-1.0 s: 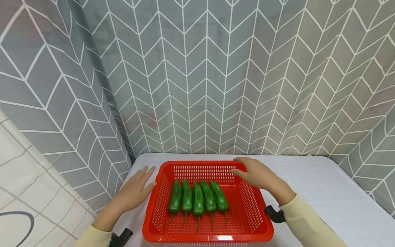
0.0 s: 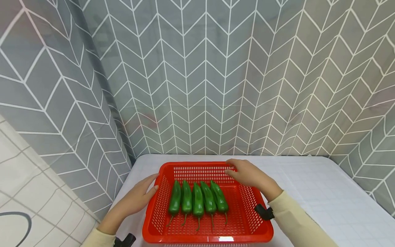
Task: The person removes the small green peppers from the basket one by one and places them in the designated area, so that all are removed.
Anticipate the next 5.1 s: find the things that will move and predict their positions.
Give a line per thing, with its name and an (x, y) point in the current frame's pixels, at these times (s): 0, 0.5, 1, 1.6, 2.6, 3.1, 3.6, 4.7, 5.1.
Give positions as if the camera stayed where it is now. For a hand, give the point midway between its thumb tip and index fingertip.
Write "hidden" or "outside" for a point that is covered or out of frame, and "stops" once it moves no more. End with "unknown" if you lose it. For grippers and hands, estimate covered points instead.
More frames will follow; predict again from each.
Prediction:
small green pepper: (220, 198) (220, 198) (220, 198) (220, 198) (220, 198) (220, 198) (220, 197) (220, 189) (223, 186)
right hand: (224, 169) (221, 170) (219, 173) (216, 179) (221, 190) (219, 194) (216, 192) (217, 183) (220, 180)

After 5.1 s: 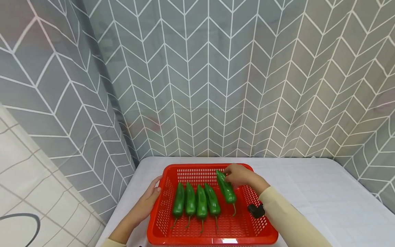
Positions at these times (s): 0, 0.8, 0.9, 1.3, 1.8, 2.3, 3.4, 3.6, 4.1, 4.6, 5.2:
small green pepper: (226, 188) (231, 183) (232, 183) (236, 181) (240, 179) (246, 177) (261, 178) (263, 178) (268, 181) (271, 187) (269, 195)
right hand: (223, 182) (227, 176) (228, 176) (232, 173) (237, 172) (243, 170) (258, 170) (261, 171) (267, 173) (270, 180) (267, 188)

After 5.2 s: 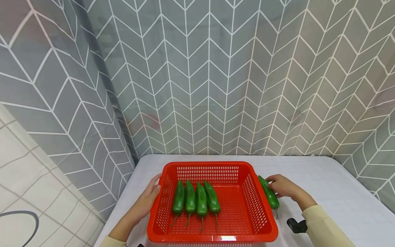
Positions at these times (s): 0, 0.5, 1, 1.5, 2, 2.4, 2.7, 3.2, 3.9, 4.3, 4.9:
right hand: (267, 187) (267, 189) (269, 191) (269, 193) (267, 185) (263, 179) (260, 176) (256, 171) (249, 165) (244, 163) (237, 162)

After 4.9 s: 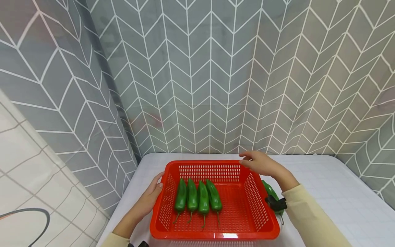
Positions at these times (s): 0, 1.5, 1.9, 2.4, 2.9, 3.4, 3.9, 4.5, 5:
right hand: (238, 162) (221, 169) (218, 174) (216, 181) (216, 186) (216, 189) (213, 193) (213, 192) (213, 188)

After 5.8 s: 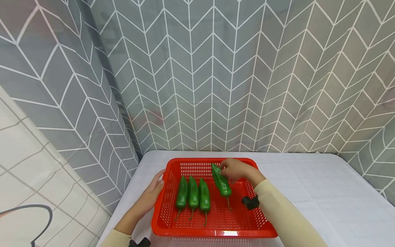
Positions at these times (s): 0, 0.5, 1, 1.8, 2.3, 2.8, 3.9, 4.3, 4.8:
small green pepper: (221, 180) (223, 177) (228, 171) (238, 168) (245, 166) (254, 166) (275, 173) (280, 179) (286, 188)
right hand: (218, 176) (221, 171) (227, 165) (237, 161) (244, 159) (255, 159) (276, 166) (281, 172) (286, 182)

